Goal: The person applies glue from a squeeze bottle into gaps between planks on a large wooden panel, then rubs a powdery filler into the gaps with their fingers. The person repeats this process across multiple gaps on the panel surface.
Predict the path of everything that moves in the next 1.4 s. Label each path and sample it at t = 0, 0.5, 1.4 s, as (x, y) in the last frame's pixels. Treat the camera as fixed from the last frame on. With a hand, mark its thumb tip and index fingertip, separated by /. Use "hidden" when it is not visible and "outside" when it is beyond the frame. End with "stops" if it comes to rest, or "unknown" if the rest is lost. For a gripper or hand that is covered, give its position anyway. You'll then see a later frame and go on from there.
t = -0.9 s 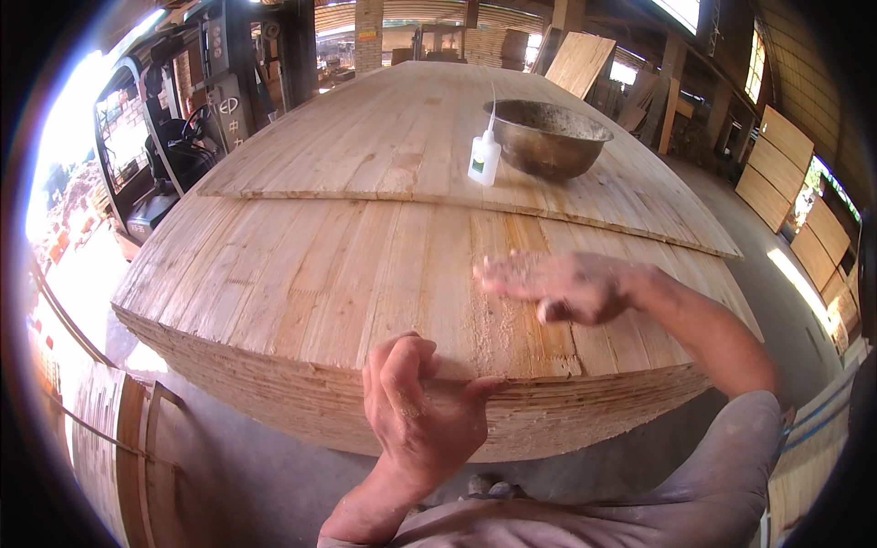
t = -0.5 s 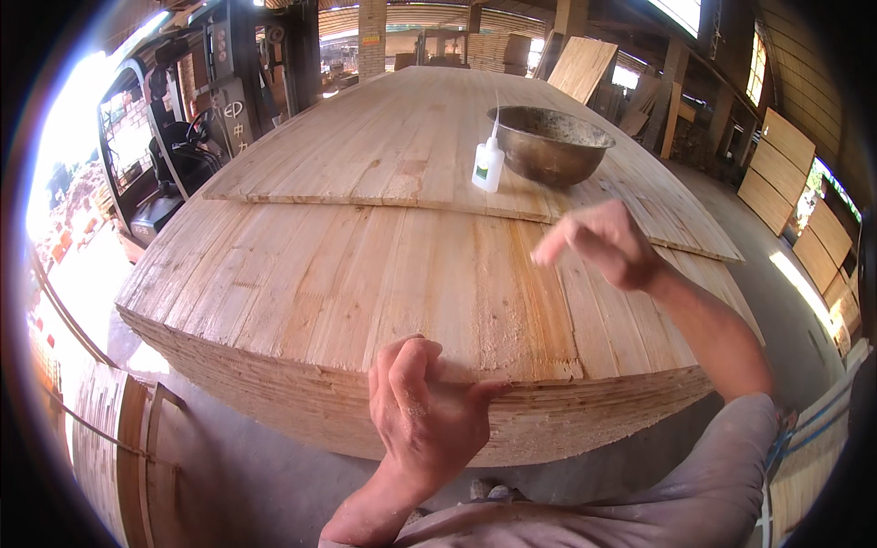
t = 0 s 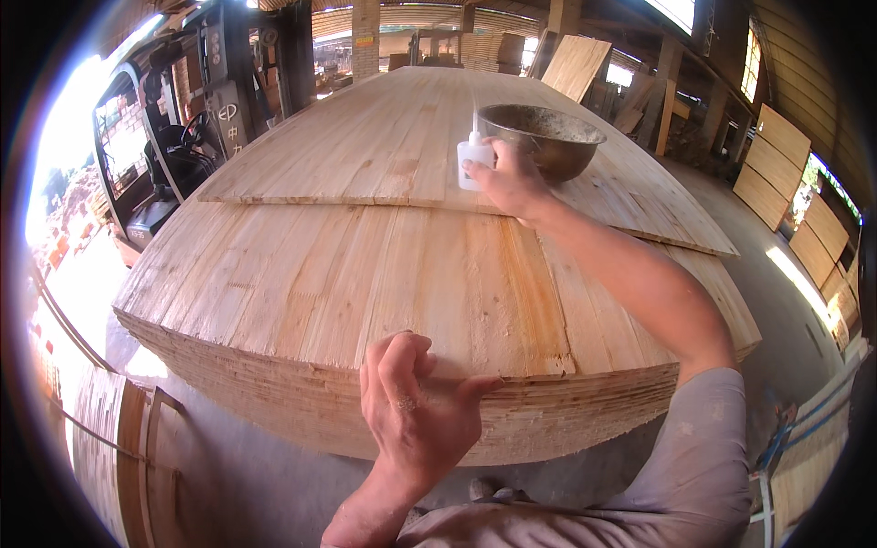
white plastic glue squeeze bottle: (476, 163) (600, 305) (578, 284)
right hand: (464, 165)/(475, 150) (604, 322)/(598, 289) (592, 293)/(574, 273)

